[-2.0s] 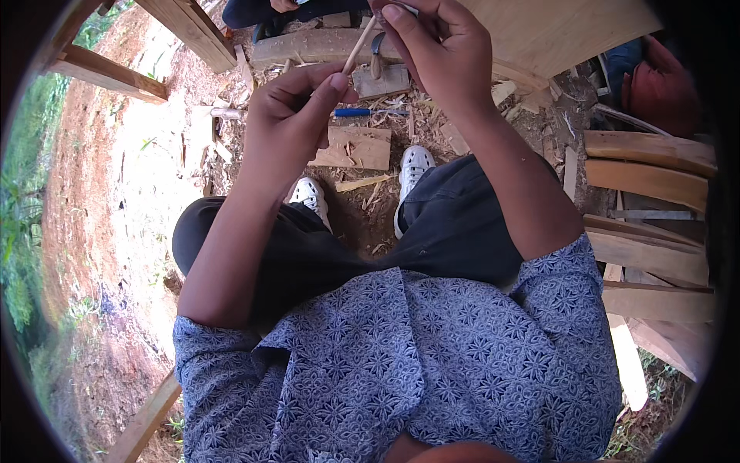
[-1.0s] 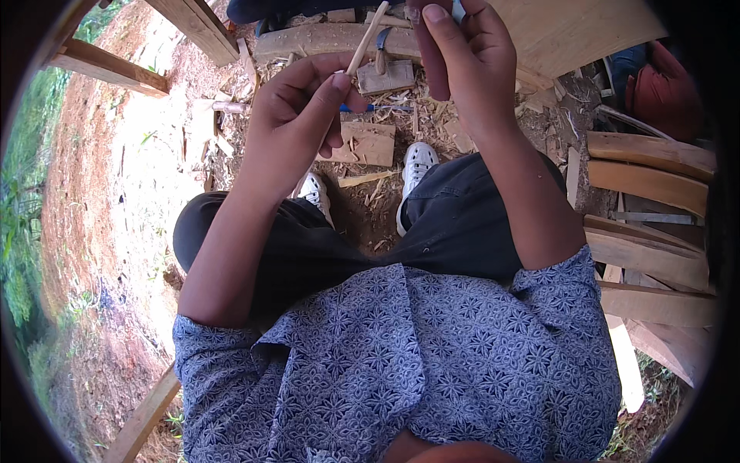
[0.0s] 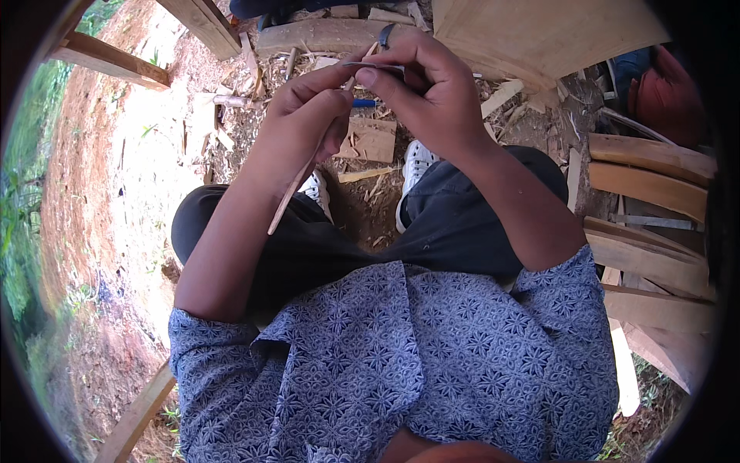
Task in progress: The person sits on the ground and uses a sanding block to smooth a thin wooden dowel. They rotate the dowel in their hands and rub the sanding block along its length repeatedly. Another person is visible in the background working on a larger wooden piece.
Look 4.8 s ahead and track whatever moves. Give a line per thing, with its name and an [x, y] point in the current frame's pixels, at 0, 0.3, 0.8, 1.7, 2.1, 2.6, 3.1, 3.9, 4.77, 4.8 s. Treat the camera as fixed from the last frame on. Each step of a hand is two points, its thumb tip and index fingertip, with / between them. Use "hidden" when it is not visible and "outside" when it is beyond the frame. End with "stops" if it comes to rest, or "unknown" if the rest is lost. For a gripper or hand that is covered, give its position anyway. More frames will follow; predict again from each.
thin wooden dowel: [317, 148] [317, 148] [326, 135] [331, 136] [342, 143] [327, 146] [321, 133] [330, 138] [329, 129] [327, 129]
folded brown and blue sanding pad: [379, 69] [378, 74] [420, 38] [375, 61] [400, 22] [383, 47] [374, 50] [385, 56] [393, 38] [387, 41]
left hand: [348, 90]/[369, 62] [349, 86]/[369, 54] [346, 82]/[362, 43] [348, 83]/[358, 46] [362, 93]/[374, 54] [349, 86]/[356, 45] [347, 78]/[358, 42] [361, 86]/[374, 62] [348, 82]/[357, 49] [348, 82]/[355, 48]
right hand: [363, 78]/[370, 66] [366, 84]/[374, 71] [402, 37]/[405, 33] [368, 52]/[377, 49] [387, 21]/[394, 25] [370, 46]/[378, 38] [366, 43]/[374, 36] [368, 48]/[375, 39] [386, 39]/[389, 32] [378, 46]/[383, 37]

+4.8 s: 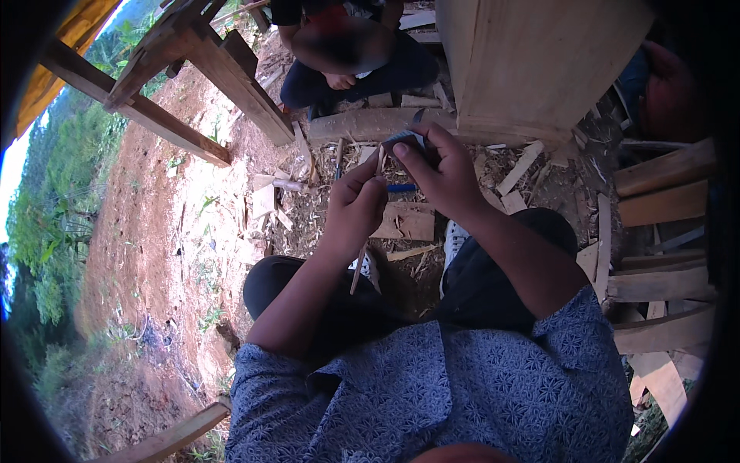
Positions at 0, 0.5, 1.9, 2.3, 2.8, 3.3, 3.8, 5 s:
thin wooden dowel: [369, 216] [372, 218] [361, 172] [400, 170] [387, 141] [387, 146] [395, 151] [400, 160]
folded brown and blue sanding pad: [405, 145] [401, 147] [406, 152] [432, 123] [425, 132] [401, 163] [401, 162] [429, 109]
left hand: [381, 180]/[385, 150] [384, 179]/[387, 150] [366, 172]/[365, 159] [388, 190]/[387, 181] [373, 171]/[389, 152] [375, 174]/[390, 156] [383, 182]/[395, 164] [392, 182]/[401, 163]
right hand: [398, 150]/[402, 141] [392, 149]/[399, 136] [394, 149]/[395, 154] [422, 117]/[419, 118] [414, 132]/[420, 128] [389, 162]/[395, 153] [394, 148]/[404, 138] [412, 118]/[420, 111]

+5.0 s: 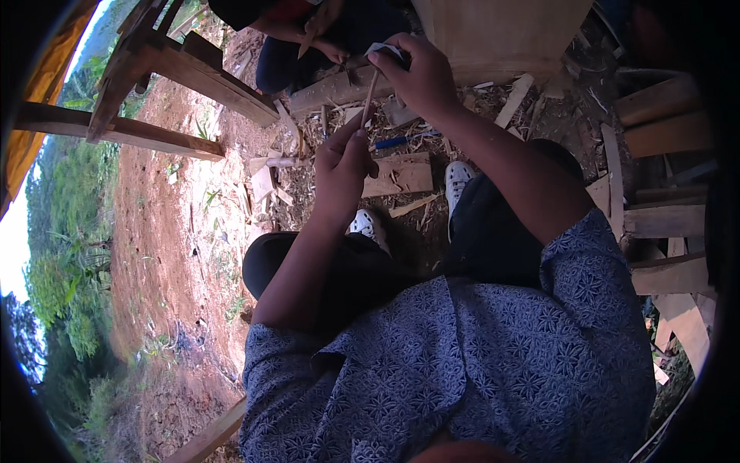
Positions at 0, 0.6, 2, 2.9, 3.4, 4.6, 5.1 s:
folded brown and blue sanding pad: [387, 53] [371, 106] [379, 79] [377, 83] [388, 72] [380, 73] [374, 85]
right hand: [370, 66]/[379, 57] [353, 110]/[364, 97] [366, 83]/[377, 76] [365, 82]/[374, 71] [360, 86]/[372, 77] [365, 74]/[378, 66] [356, 92]/[368, 81]

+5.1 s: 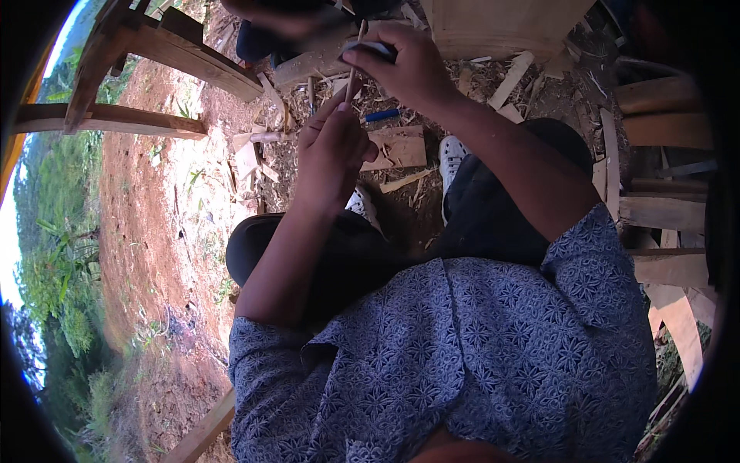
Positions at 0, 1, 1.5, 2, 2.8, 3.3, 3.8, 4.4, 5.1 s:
thin wooden dowel: [351, 81] [351, 81] [354, 80] [352, 76] [327, 67] [383, 76] [388, 99] [385, 99] [381, 98]
folded brown and blue sanding pad: [370, 52] [366, 76] [368, 77] [370, 73] [399, 42] [410, 24] [406, 37] [399, 45] [396, 43]
left hand: [347, 108]/[362, 87] [349, 105]/[363, 80] [349, 103]/[362, 79] [349, 103]/[359, 78] [323, 94]/[342, 68] [353, 106]/[361, 104] [378, 121]/[391, 124] [401, 140]/[399, 135] [372, 112]/[396, 103]
right hand: [349, 59]/[363, 48] [344, 66]/[357, 56] [344, 79]/[356, 67] [344, 77]/[361, 66] [380, 19]/[374, 25] [376, 43]/[387, 42] [379, 72]/[360, 51] [372, 85]/[368, 63] [361, 65]/[366, 54]

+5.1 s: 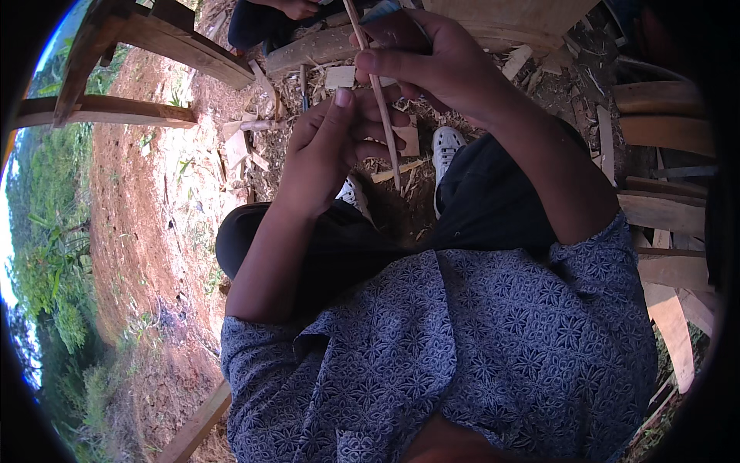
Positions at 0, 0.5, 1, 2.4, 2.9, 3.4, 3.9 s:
thin wooden dowel: [377, 88] [295, 79] [242, 101] [333, 158] [330, 147] [322, 140] [326, 140]
folded brown and blue sanding pad: [395, 31] [390, 34] [388, 41] [369, 79] [358, 71] [369, 32] [360, 37]
left hand: [367, 102]/[392, 93] [322, 94]/[327, 81] [276, 95]/[271, 86] [346, 101]/[354, 73] [334, 98]/[337, 72] [339, 97]/[321, 66] [320, 111]/[331, 85]
right hand: [358, 54]/[363, 41] [352, 68]/[361, 50] [354, 80]/[353, 54] [353, 82]/[359, 66] [336, 67]/[346, 57] [347, 38]/[355, 36] [328, 61]/[340, 34]

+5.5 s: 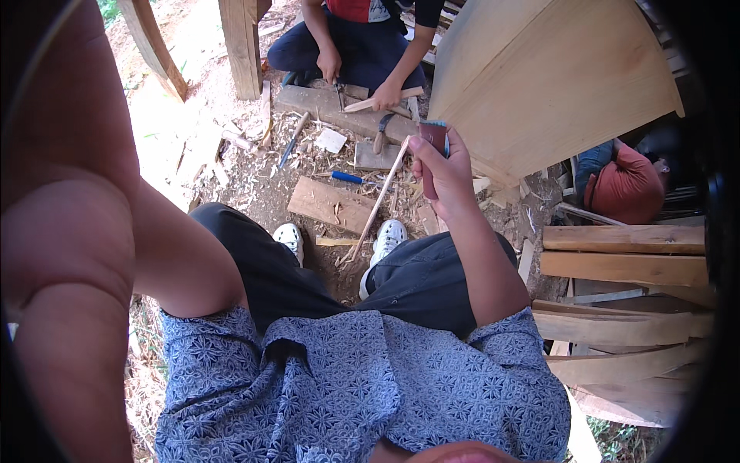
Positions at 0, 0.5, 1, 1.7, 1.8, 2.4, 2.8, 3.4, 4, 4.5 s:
thin wooden dowel: [382, 197] [384, 164] [373, 128] [359, 148] [362, 145] [373, 144] [377, 153] [365, 164] [411, 269] [421, 293]
folded brown and blue sanding pad: [432, 148] [441, 109] [432, 99] [406, 126] [407, 123] [417, 112] [427, 113] [403, 123] [508, 233] [480, 270]
right hand: [415, 138]/[423, 130] [420, 103]/[430, 99] [415, 95]/[420, 96] [385, 119]/[398, 117] [389, 117]/[403, 116] [401, 104]/[412, 106] [416, 100]/[425, 103] [390, 119]/[401, 108] [495, 229]/[500, 216] [467, 270]/[473, 261]

